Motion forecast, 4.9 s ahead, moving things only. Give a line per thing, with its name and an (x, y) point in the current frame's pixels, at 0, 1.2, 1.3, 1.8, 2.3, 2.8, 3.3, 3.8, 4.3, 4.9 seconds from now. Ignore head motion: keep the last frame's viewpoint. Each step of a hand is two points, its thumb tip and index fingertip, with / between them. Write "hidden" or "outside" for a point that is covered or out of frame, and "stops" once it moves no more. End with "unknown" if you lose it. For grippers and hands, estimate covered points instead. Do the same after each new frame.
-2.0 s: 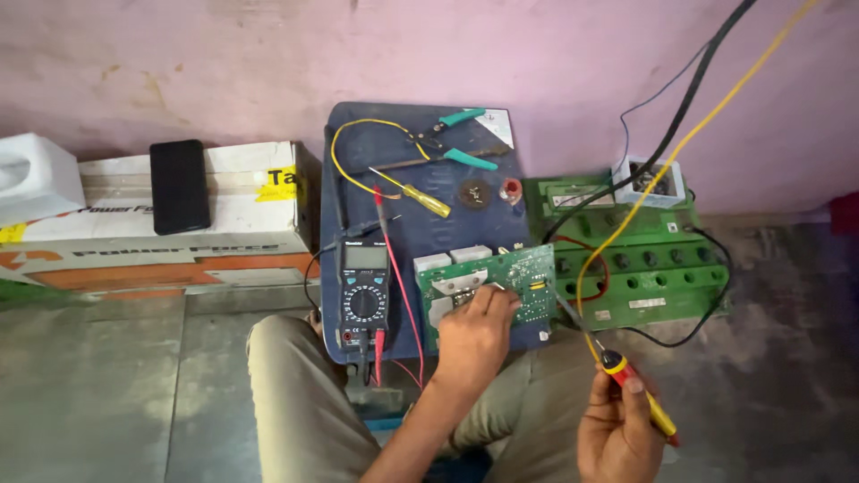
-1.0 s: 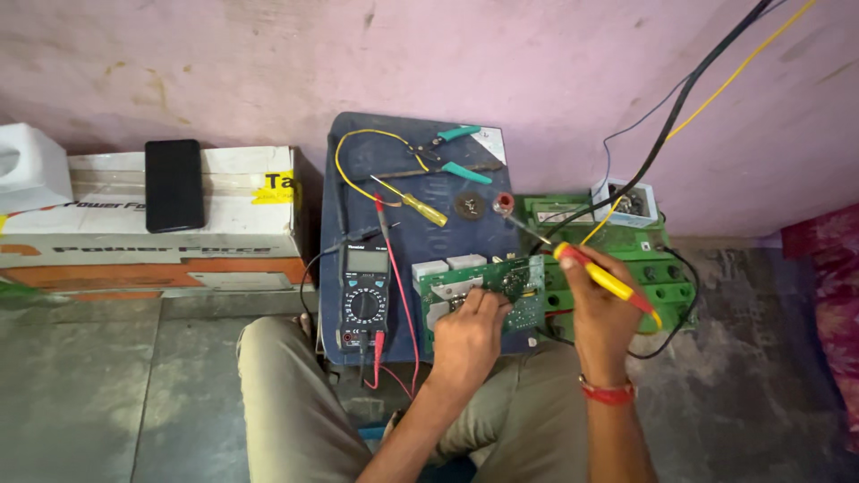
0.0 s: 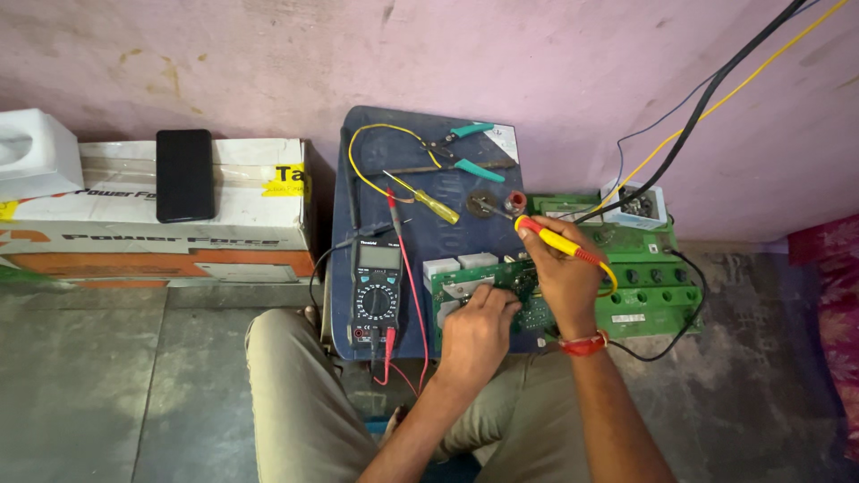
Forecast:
red and yellow soldering iron: (540, 232) (602, 247) (632, 274) (613, 396) (583, 396) (582, 399) (578, 396) stops
right hand: (526, 232)/(535, 220) (608, 251)/(610, 244) (644, 282)/(644, 275) (611, 409)/(627, 396) (574, 404)/(598, 396) stops

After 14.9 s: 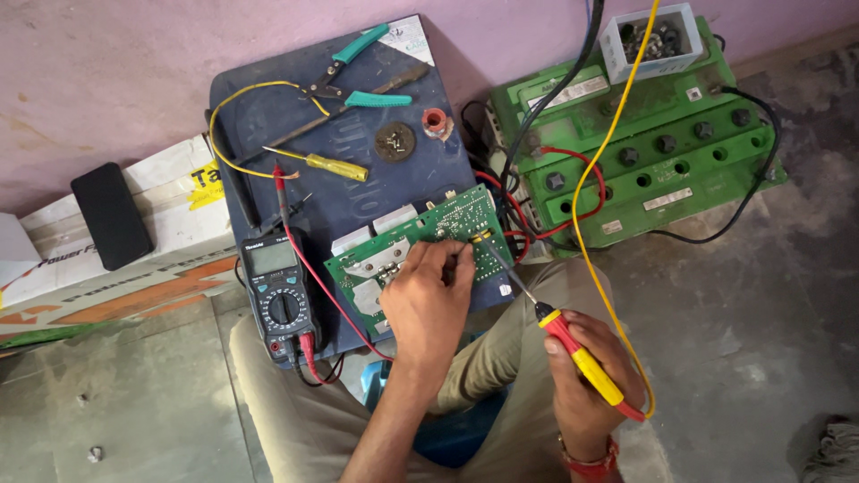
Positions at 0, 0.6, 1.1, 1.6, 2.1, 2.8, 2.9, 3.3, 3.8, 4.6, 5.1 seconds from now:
red and yellow soldering iron: (556, 327) (555, 326) (550, 326) (542, 332) (620, 296) (667, 278) (672, 276) (652, 282) (649, 286) (597, 323) (564, 324)
left hand: (466, 250)/(459, 252) (468, 249)/(459, 250) (466, 248)/(459, 250) (466, 249)/(459, 251) (470, 249)/(462, 248) (475, 318)/(470, 321) (502, 370)/(495, 372) (586, 467)/(568, 472) (570, 482)/(548, 481) (416, 365)/(411, 362) (416, 343)/(409, 342)
right hand: (549, 337)/(573, 326) (549, 335)/(571, 324) (542, 338)/(564, 327) (535, 342)/(556, 334) (644, 310)/(625, 294) (705, 301)/(672, 272) (703, 301)/(672, 270) (690, 310)/(667, 274) (681, 318)/(661, 280) (608, 341)/(622, 319) (564, 337)/(584, 320)

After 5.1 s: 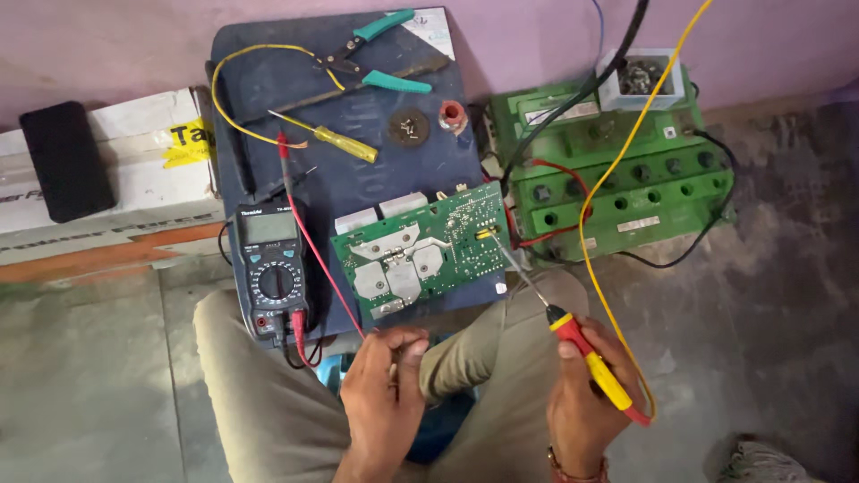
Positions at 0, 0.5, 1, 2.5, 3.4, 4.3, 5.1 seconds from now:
red and yellow soldering iron: (568, 331) (558, 344) (557, 338) (556, 341) (557, 342) (549, 338) (549, 338)
left hand: (418, 340)/(410, 338) (420, 326)/(418, 321) (437, 299)/(431, 295) (461, 240)/(462, 221) (466, 228)/(466, 213) stops
right hand: (566, 345)/(588, 329) (557, 354)/(579, 345) (553, 349)/(576, 340) (551, 350)/(576, 343) (553, 353)/(577, 345) (545, 347)/(568, 341) (545, 348)/(569, 342)

